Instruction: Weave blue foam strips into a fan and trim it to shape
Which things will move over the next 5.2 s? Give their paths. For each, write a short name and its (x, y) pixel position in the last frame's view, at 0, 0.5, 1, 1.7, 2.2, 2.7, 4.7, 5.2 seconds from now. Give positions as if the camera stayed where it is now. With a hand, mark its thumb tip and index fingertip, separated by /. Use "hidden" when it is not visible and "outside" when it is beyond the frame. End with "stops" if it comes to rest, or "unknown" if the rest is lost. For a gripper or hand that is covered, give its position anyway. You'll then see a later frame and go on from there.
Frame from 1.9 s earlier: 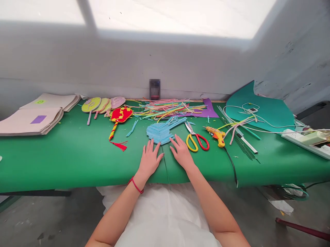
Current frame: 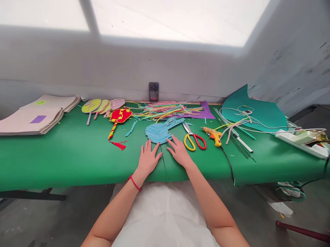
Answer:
left hand: (161, 154)/(159, 144) (159, 132)/(160, 134) (164, 142)/(164, 141) (163, 142)/(163, 142) (163, 142)/(163, 142) (162, 142)/(163, 142) (189, 195)/(200, 188) unknown
right hand: (168, 149)/(166, 140) (173, 132)/(173, 134) (168, 138)/(172, 139) (169, 140)/(172, 141) (169, 139)/(172, 141) (169, 136)/(170, 137) stops

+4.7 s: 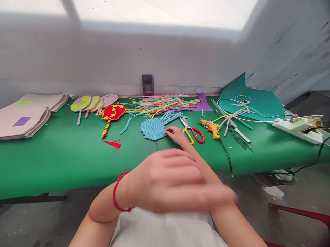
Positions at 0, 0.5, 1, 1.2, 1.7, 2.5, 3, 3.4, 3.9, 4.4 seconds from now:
light blue woven fan with wire stem: (154, 128) (154, 128) (154, 128) (154, 128) (156, 124) (156, 128) (156, 130) (158, 129) (158, 127) (149, 123)
scissors with red and yellow handles: (190, 129) (190, 129) (190, 129) (190, 129) (190, 129) (187, 129) (183, 131) (181, 130) (179, 127) (182, 121)
right hand: (166, 132)/(166, 133) (166, 132)/(166, 133) (171, 129)/(170, 130) (170, 129)/(170, 131) (168, 131)/(168, 132) (189, 128)/(192, 126) (189, 131)/(191, 127) (187, 131)/(189, 127) (183, 131)/(186, 125) (185, 124)/(186, 120)

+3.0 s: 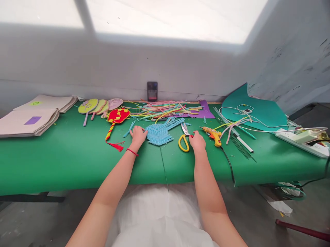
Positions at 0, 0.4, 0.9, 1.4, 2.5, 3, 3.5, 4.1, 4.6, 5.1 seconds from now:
light blue woven fan with wire stem: (158, 134) (161, 133) (161, 131) (152, 127) (158, 129) (163, 126) (157, 124) (140, 115) (141, 117) (150, 120)
scissors with red and yellow handles: (185, 137) (183, 135) (181, 132) (185, 126) (170, 131) (178, 127) (180, 125) (170, 137) (170, 138) (187, 139)
left hand: (146, 131)/(145, 131) (152, 127)/(149, 126) (154, 130)/(154, 126) (144, 124)/(144, 125) (151, 123)/(156, 124) (155, 125)/(162, 126) (156, 128)/(157, 124) (141, 120)/(139, 115) (145, 121)/(142, 117) (151, 124)/(150, 120)
right hand: (191, 136)/(193, 133) (189, 136)/(191, 133) (185, 136)/(188, 130) (187, 129)/(188, 126) (172, 130)/(171, 126) (178, 126)/(179, 123) (181, 125)/(185, 122) (174, 137)/(173, 132) (174, 144)/(176, 132) (193, 147)/(188, 132)

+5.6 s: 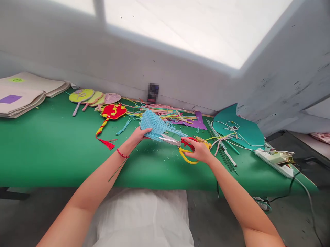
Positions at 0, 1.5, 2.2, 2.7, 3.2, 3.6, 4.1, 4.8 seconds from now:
right hand: (186, 152)/(182, 138) (186, 151)/(182, 139) (185, 151)/(181, 139) (185, 150)/(181, 140) (185, 151)/(185, 138) (182, 152)/(181, 142) (182, 152)/(181, 141) (178, 150)/(178, 139)

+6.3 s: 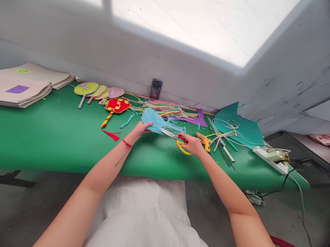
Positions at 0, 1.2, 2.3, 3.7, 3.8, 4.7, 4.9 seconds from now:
light blue woven fan with wire stem: (154, 120) (148, 113) (156, 118) (158, 124) (160, 128) (156, 117) (159, 122)
scissors with red and yellow handles: (177, 139) (187, 137) stops
left hand: (154, 123)/(153, 121) (149, 118)/(147, 112) (153, 121)/(154, 117) (156, 124)/(156, 121) (157, 127)/(158, 124) (153, 120)/(153, 115) (152, 118)/(156, 118)
right hand: (178, 144)/(179, 135) (168, 122)/(160, 125) (170, 123)/(166, 128) (170, 124)/(167, 129) (170, 124)/(168, 128) (170, 124)/(163, 128) (164, 127)/(162, 128)

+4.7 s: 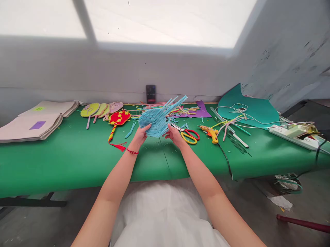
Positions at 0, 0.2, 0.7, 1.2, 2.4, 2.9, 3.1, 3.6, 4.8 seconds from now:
light blue woven fan with wire stem: (154, 121) (158, 125) (163, 122) (163, 122) (146, 115) (143, 114) (143, 115) (144, 114) (147, 115)
left hand: (152, 125)/(151, 120) (151, 123)/(155, 122) (157, 128)/(159, 126) (157, 127)/(159, 127) (149, 121)/(149, 116) (149, 122)/(145, 115) (150, 122)/(146, 115) (153, 124)/(150, 116) (156, 127)/(155, 122)
right hand: (168, 124)/(164, 130) (164, 129)/(163, 130) (168, 125)/(168, 127) (168, 125)/(168, 127) (171, 124)/(163, 125) (166, 128)/(163, 127) (167, 127)/(164, 127) (168, 127)/(165, 126) (164, 129)/(163, 126)

